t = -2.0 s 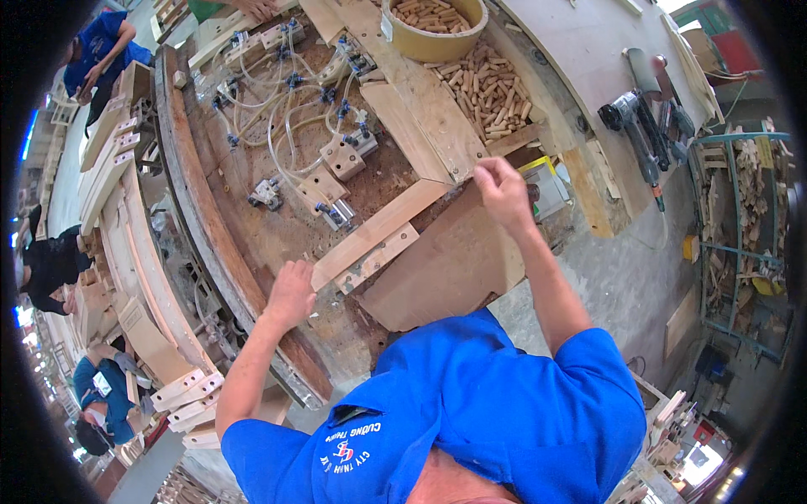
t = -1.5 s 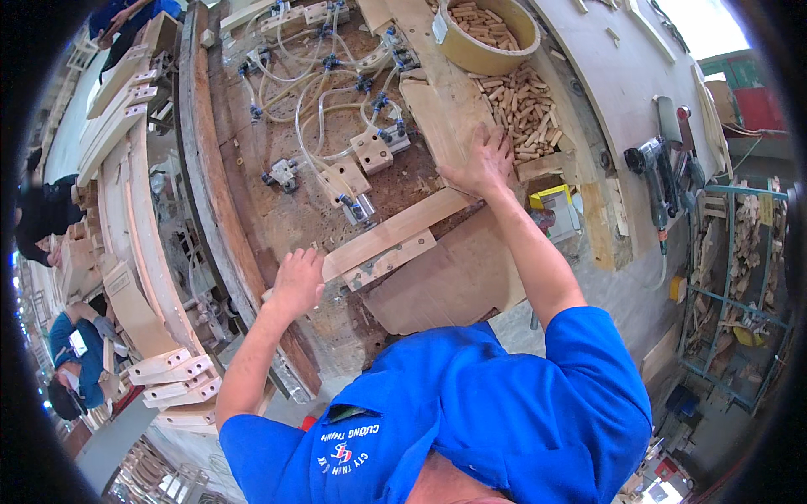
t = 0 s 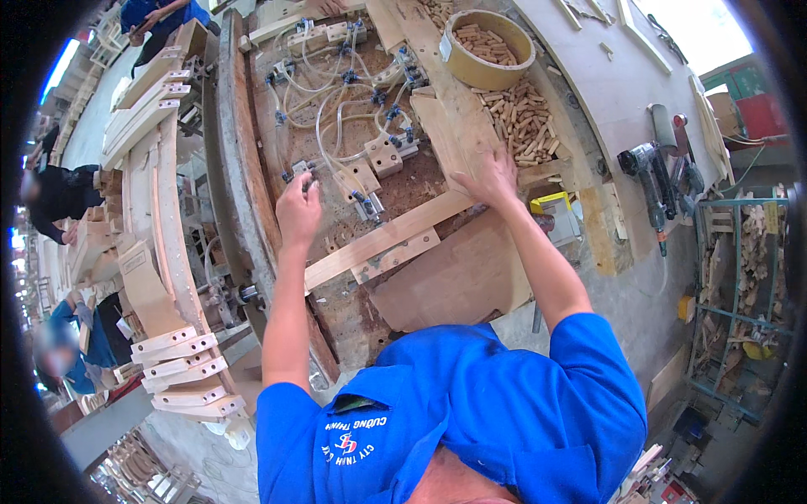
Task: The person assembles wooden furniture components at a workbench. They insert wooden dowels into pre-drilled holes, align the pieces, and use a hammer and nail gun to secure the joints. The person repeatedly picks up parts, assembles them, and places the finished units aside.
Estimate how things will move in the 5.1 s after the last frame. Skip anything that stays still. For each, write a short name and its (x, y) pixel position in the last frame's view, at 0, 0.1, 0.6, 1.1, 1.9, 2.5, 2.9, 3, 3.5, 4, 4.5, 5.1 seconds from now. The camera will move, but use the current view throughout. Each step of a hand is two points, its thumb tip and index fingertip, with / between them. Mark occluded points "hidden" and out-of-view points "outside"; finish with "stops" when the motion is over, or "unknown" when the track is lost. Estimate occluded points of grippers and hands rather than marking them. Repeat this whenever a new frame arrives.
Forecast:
red-headed hammer: (542, 229) (542, 229) (537, 252) (544, 259) (704, 110) (654, 154) (511, 159) (543, 176) (518, 253) (529, 252) stops
gray pneumatic nail gun: (649, 176) (649, 176) (649, 176) (649, 176) (649, 176) (649, 176) (649, 176) (649, 176) (649, 176) (650, 179) (660, 177) (508, 199)
left hand: (318, 182)/(315, 177) (330, 207)/(325, 201) (401, 305)/(394, 296) (384, 268)/(365, 248) (390, 266)/(367, 245) (391, 268)/(369, 246) (390, 273)/(369, 250) (394, 268)/(373, 244) (392, 267)/(370, 242) (395, 267)/(378, 245) (454, 269)/(442, 252) (496, 221)/(500, 217)
right hand: (460, 177)/(494, 140) (482, 190)/(508, 162) (530, 260)/(544, 249) (540, 253)/(536, 257) (658, 147)/(616, 142) (576, 192)/(551, 206) (516, 209)/(515, 221) (518, 222)/(515, 228) (523, 264)/(533, 258) (640, 195)/(657, 179) (647, 179)/(655, 173) (503, 208)/(502, 205)

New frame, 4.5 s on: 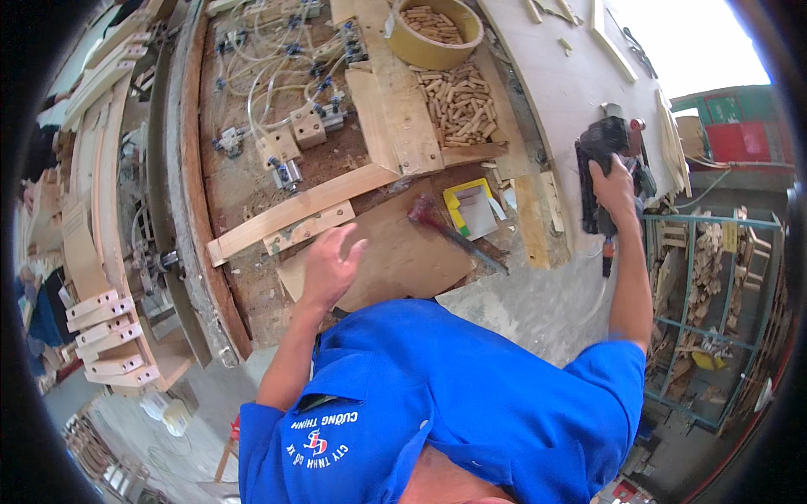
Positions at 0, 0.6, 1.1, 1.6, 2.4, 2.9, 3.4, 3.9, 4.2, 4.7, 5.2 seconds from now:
L-shaped wooden assembly: (348, 186) (348, 186) (348, 186) (348, 186) (348, 186) (348, 186) (344, 186) (343, 186) (366, 162) (517, 1) outside
gray pneumatic nail gun: (603, 164) (418, 172) (416, 175) (531, 155) (588, 167) stops
left hand: (363, 244)/(353, 226) (411, 196)/(418, 193) (410, 198)/(419, 198) (397, 200)/(397, 192) (232, 139)/(228, 146) (250, 178)/(245, 178) (272, 205)/(264, 208) (267, 190)/(261, 204) (265, 191)/(267, 217) (398, 98)/(396, 105) (249, 193)/(254, 198)
right hand: (587, 164)/(598, 160) (416, 180)/(416, 178) (409, 183)/(417, 182) (528, 157)/(542, 158) (528, 199)/(537, 176) (485, 245)/(502, 223) (476, 221)/(496, 198) (444, 226)/(456, 204) (398, 242)/(401, 214) (487, 99)/(497, 97) (521, 19)/(534, 28)

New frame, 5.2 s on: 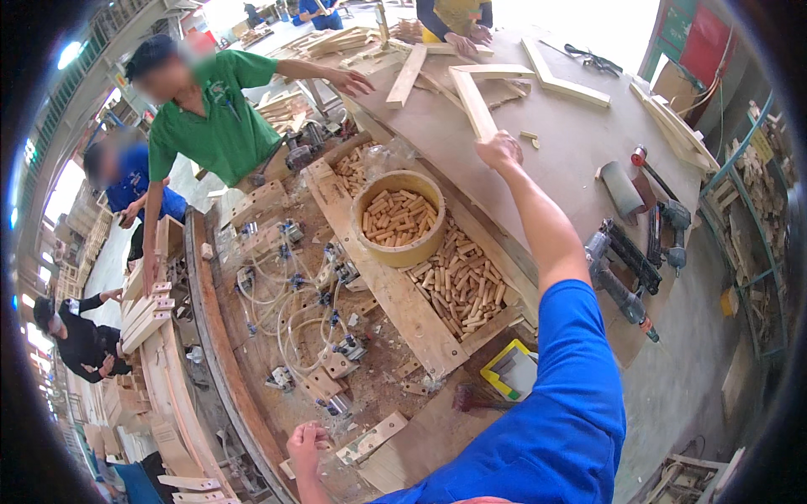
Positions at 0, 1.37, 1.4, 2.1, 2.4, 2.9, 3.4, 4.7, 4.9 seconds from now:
L-shaped wooden assembly: (469, 93) hidden hidden hidden (477, 129) stops
long drilled wooden piece: hidden hidden hidden outside outside (400, 473) stops
short drilled wooden piece: hidden hidden hidden outside outside (393, 465) stops
left hand: (311, 421)/(317, 421) outside outside outside outside (417, 467)/(405, 455) stops
right hand: (476, 142)/(495, 139) (439, 482)/(438, 468) (439, 486)/(437, 472) (414, 501)/(413, 488) (436, 495)/(437, 481) (500, 408)/(503, 393) (480, 302)/(478, 296) (452, 436)/(463, 433) (430, 378)/(438, 374)

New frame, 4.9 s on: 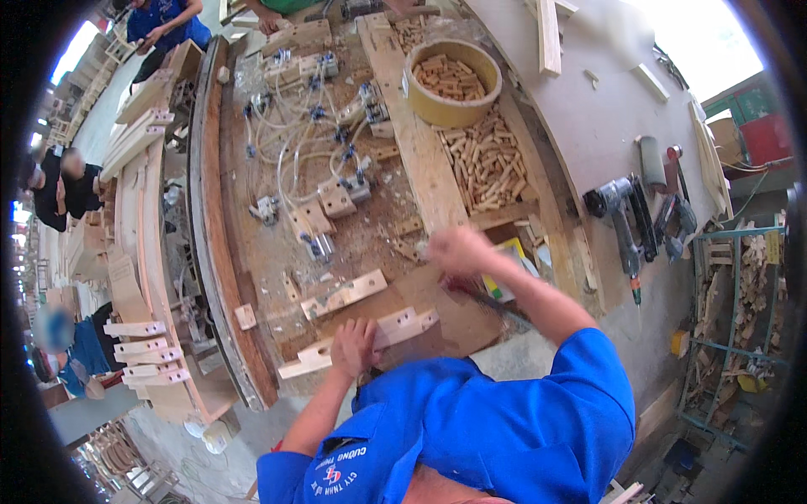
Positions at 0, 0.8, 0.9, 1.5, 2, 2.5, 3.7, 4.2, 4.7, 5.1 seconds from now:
red-headed hammer: (482, 299) (482, 299) (482, 299) (482, 299) (482, 299) (482, 299) (432, 353) (444, 355) (462, 332) (496, 290)
long drilled wooden piece: (363, 344) (358, 338) (357, 345) (362, 344) (363, 343) (360, 344) (338, 343) (332, 345) (331, 341) (340, 329)
short drilled wooden piece: (359, 334) (358, 330) (358, 335) (360, 334) (360, 332) (360, 331) (338, 332) (333, 333) (332, 331) (333, 312)
small wooden dowel: hidden hidden hidden (437, 243) (433, 316) (425, 318) (413, 320) (409, 322) (406, 319) (396, 291)
left hand: (378, 347)/(374, 322) (383, 349)/(379, 322) (385, 350)/(380, 321) (380, 346)/(372, 325) (381, 340)/(373, 319) (380, 341)/(374, 318) (363, 343)/(353, 321) (364, 342)/(351, 322) (354, 341)/(346, 319) (351, 343)/(332, 319)
right hand: (429, 245)/(436, 245) (467, 91)/(463, 88) (468, 94)/(465, 92) (447, 239)/(447, 233) (439, 318)/(440, 313) (434, 309)/(438, 309) (440, 355)/(437, 356) (446, 354)/(445, 356) (455, 326)/(452, 329) (446, 296)/(461, 276)

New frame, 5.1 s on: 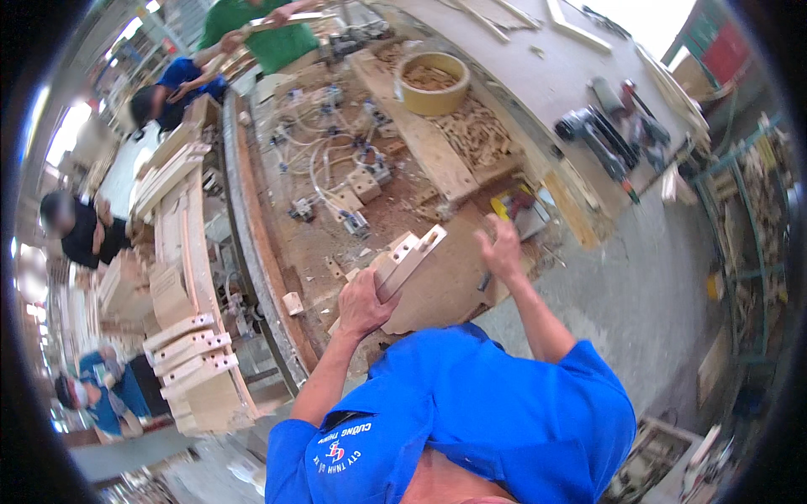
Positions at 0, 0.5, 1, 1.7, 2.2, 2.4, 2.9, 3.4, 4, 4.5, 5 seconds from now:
long drilled wooden piece: (391, 280) (416, 180) (399, 204) (437, 216) (418, 193) (411, 229) (383, 238) (387, 242) (370, 253) stops
short drilled wooden piece: (383, 265) (353, 226) (290, 235) (309, 212) (325, 96) (445, 140) (417, 156) stops
small wooden dowel: (435, 234) (397, 114) (303, 188) hidden hidden hidden hidden hidden hidden hidden hidden
left hand: (402, 293)/(383, 272) (372, 239)/(349, 203) (314, 253)/(279, 214) (320, 242)/(287, 199) (339, 222)/(307, 177) (380, 281)/(364, 251) (361, 267)/(350, 242) (344, 273)/(350, 251) (326, 199)/(329, 192) (308, 208)/(301, 202) (311, 196)/(308, 198)
right hand: (479, 237)/(488, 217) (394, 205)/(400, 163) (396, 221)/(374, 170) (405, 228)/(396, 184) (393, 163)/(419, 141) (420, 182)/(444, 192) (430, 236)/(435, 237) (452, 190)/(456, 189) (413, 222)/(416, 217) (416, 223)/(416, 211) (419, 242)/(415, 206)

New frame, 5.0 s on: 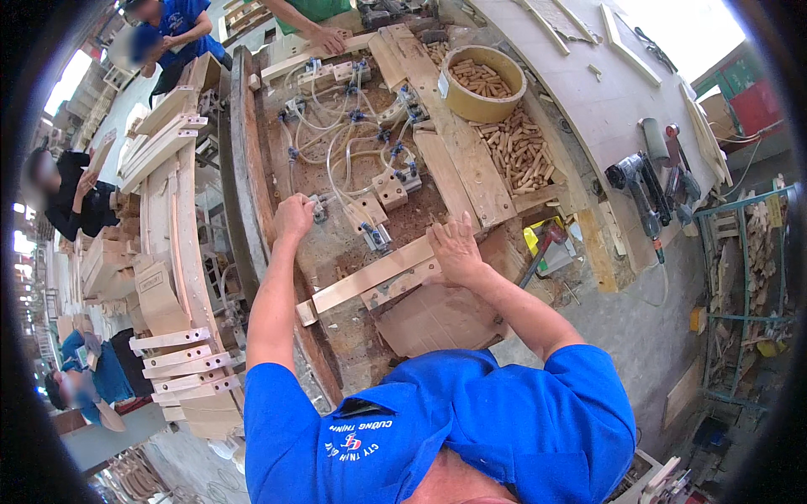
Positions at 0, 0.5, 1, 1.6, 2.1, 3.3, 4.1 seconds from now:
gray pneumatic nail gun: (639, 190) (639, 190) (639, 190) (639, 190) (639, 190) (643, 188) (505, 220)
long drilled wooden piece: (381, 271) (386, 269) (384, 271) (390, 267) (396, 261) stops
left hand: (316, 199)/(311, 200) (318, 201)/(313, 202) (317, 201)/(313, 204) (323, 213)/(316, 207) (376, 276)/(369, 267) (493, 282)/(486, 273) (494, 237)/(498, 233)
right hand: (435, 265)/(435, 226) (449, 265)/(437, 228) (446, 264)/(436, 229) (447, 274)/(443, 236) (512, 291)/(528, 271) (635, 176)/(635, 180) (494, 215)/(498, 230)

